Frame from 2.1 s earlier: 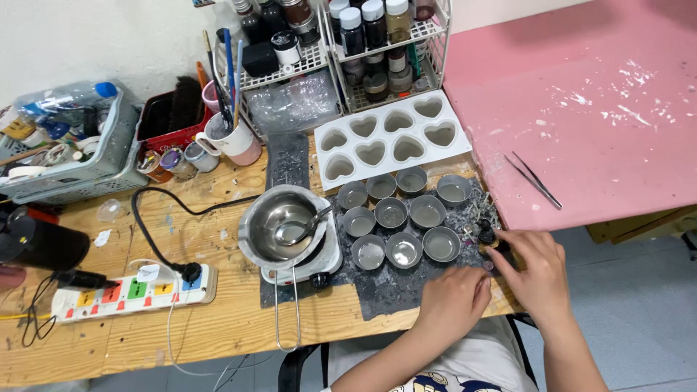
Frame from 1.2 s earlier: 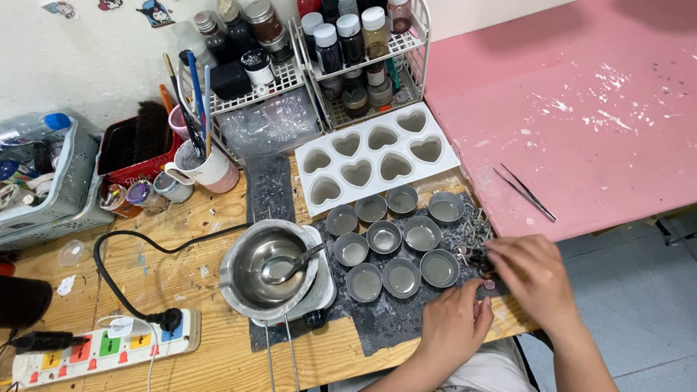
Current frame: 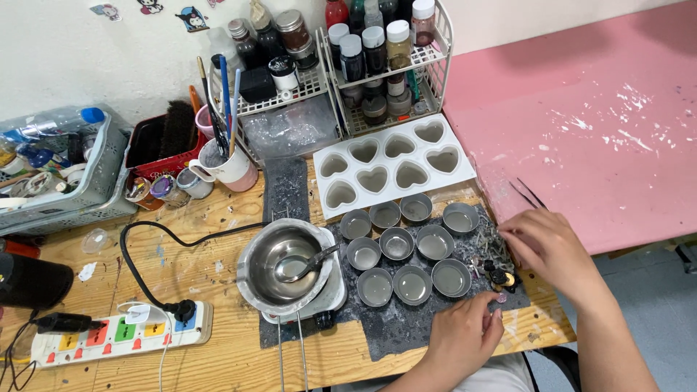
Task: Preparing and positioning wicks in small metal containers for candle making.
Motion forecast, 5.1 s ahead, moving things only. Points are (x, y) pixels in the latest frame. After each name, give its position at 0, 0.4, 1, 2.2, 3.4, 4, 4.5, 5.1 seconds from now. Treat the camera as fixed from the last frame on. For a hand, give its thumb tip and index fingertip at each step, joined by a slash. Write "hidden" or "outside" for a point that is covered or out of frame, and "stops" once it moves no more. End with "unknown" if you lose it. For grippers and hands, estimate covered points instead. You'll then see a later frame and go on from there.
short candle wick with metal tab: (498, 229) (465, 276) (439, 275) (447, 269) (437, 265) stops
left hand: (499, 315)/(495, 300) (473, 291)/(463, 262) (435, 281)/(437, 267) (440, 277)/(440, 263) (434, 269)/(435, 253) (434, 274)/(436, 258) (431, 272)/(432, 258) (430, 274)/(428, 260)
right hand: (505, 240)/(505, 229) (472, 286)/(473, 274) (444, 280)/(449, 269) (451, 274)/(456, 261) (446, 276)/(446, 264) (438, 284)/(442, 276) stops

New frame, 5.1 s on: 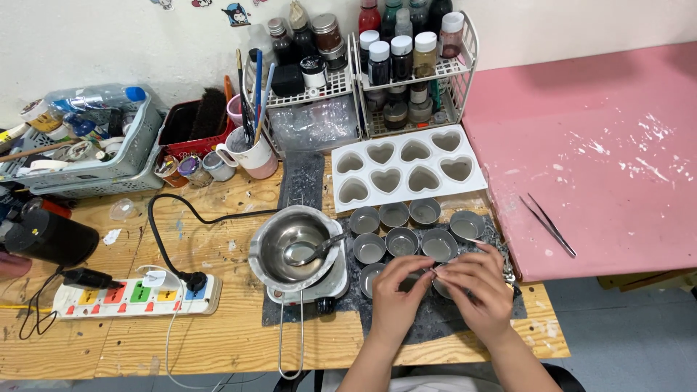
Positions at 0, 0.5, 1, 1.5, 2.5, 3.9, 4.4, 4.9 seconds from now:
short candle wick with metal tab: (433, 269) (438, 268) (439, 268) (449, 265) (444, 219) (424, 212) stops
left hand: (431, 274)/(429, 260) (436, 277)/(430, 261) (431, 276)/(431, 261) (437, 275)/(432, 255) (429, 255)/(418, 229) (439, 250)/(420, 228) stops
right hand: (439, 281)/(442, 274) (444, 275)/(448, 268) (447, 274)/(449, 267) (463, 271)/(467, 268) (455, 224)/(453, 214) (427, 213)/(428, 208) stops

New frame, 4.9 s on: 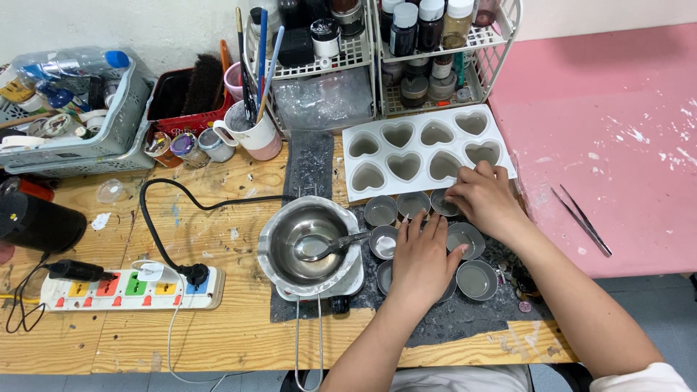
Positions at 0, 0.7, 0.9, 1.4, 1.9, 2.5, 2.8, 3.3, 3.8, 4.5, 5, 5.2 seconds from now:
metal tweezers: (583, 220) (583, 220) (583, 220) (583, 220) (583, 220) (583, 190) (565, 194) (497, 172) (494, 179) (488, 178) stops
left hand: (465, 247)/(441, 218) (464, 246)/(440, 218) (464, 247)/(441, 219) (466, 247)/(442, 219) (462, 246)/(442, 219) (459, 238)/(439, 214) (454, 233)/(443, 207) (447, 239)/(447, 214) stops
right hand: (450, 204)/(451, 198) (452, 204)/(453, 198) (451, 205)/(453, 199) (450, 202)/(453, 196) (497, 181)/(503, 174) (580, 198)/(591, 196) (571, 175)/(549, 153) (483, 178)/(472, 176) (487, 187)/(481, 181) (483, 184)/(478, 179) stops

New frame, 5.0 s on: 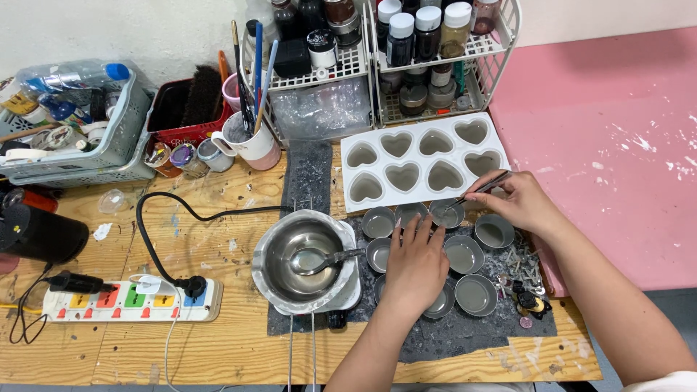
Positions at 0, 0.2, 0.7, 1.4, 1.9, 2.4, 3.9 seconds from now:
metal tweezers: (480, 191) (481, 191) (482, 191) (510, 200) (566, 254) (602, 295) (555, 246)
left hand: (442, 255)/(440, 225) (443, 255)/(440, 225) (444, 254)/(439, 227) (451, 237)/(441, 227) (473, 259)/(474, 253) (351, 302)/(348, 286) (489, 322)/(484, 302)
right hand: (475, 196)/(472, 192) (475, 197)/(471, 193) (475, 197)/(473, 190) (492, 207)/(492, 194) (525, 250)/(533, 238) (560, 269)/(579, 267) (516, 274)/(514, 253)

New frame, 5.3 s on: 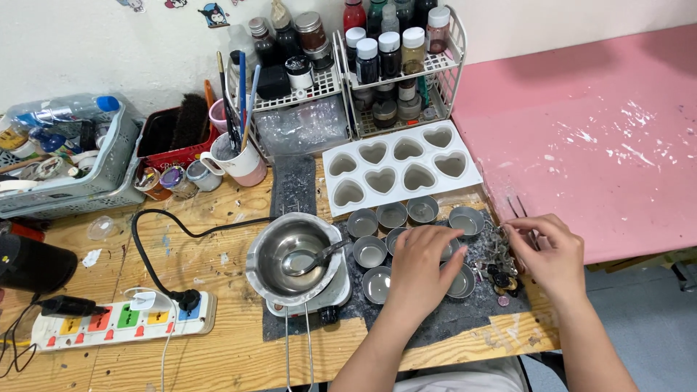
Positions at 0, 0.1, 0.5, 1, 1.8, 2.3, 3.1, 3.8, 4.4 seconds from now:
short candle wick with metal tab: (501, 228) (500, 227) (475, 246) (470, 240) (465, 241) (466, 238) (459, 234) (405, 243) (402, 244)
left hand: (464, 252)/(460, 234) (468, 250)/(462, 230) (475, 256)/(475, 239) (461, 253)/(464, 236) (460, 250)/(459, 235) (460, 252)/(454, 229) (425, 292)/(402, 258) (447, 286)/(413, 255) (446, 285)/(413, 255)
right hand: (510, 231)/(510, 221) (512, 234)/(513, 226) (485, 252)/(485, 244) (479, 250)/(482, 238) (479, 244)/(481, 232) (480, 243)/(481, 231) (474, 240)/(475, 228) (417, 244)/(414, 234) (411, 246)/(409, 238)

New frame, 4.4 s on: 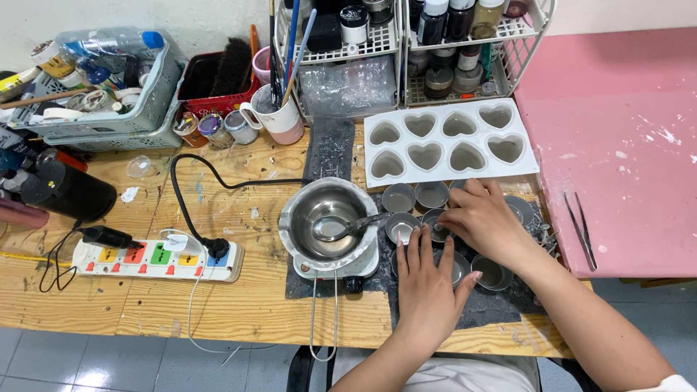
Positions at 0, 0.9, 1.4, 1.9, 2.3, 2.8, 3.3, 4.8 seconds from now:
short candle wick with metal tab: hidden hidden hidden hidden hidden (540, 247) (542, 244) (512, 255)
left hand: (478, 274)/(446, 238) (480, 273)/(447, 237) (472, 268)/(437, 236) (439, 259)/(424, 229) (440, 257)/(430, 229) (470, 261)/(477, 231) (504, 279)/(510, 262) (519, 273)/(517, 254)
right hand: (444, 229)/(444, 221) (443, 229)/(442, 220) (443, 230)/(443, 221) (443, 232)/(443, 222) (523, 205)/(522, 185) (550, 258)/(551, 245) (547, 252)/(556, 244) (518, 252)/(517, 249)

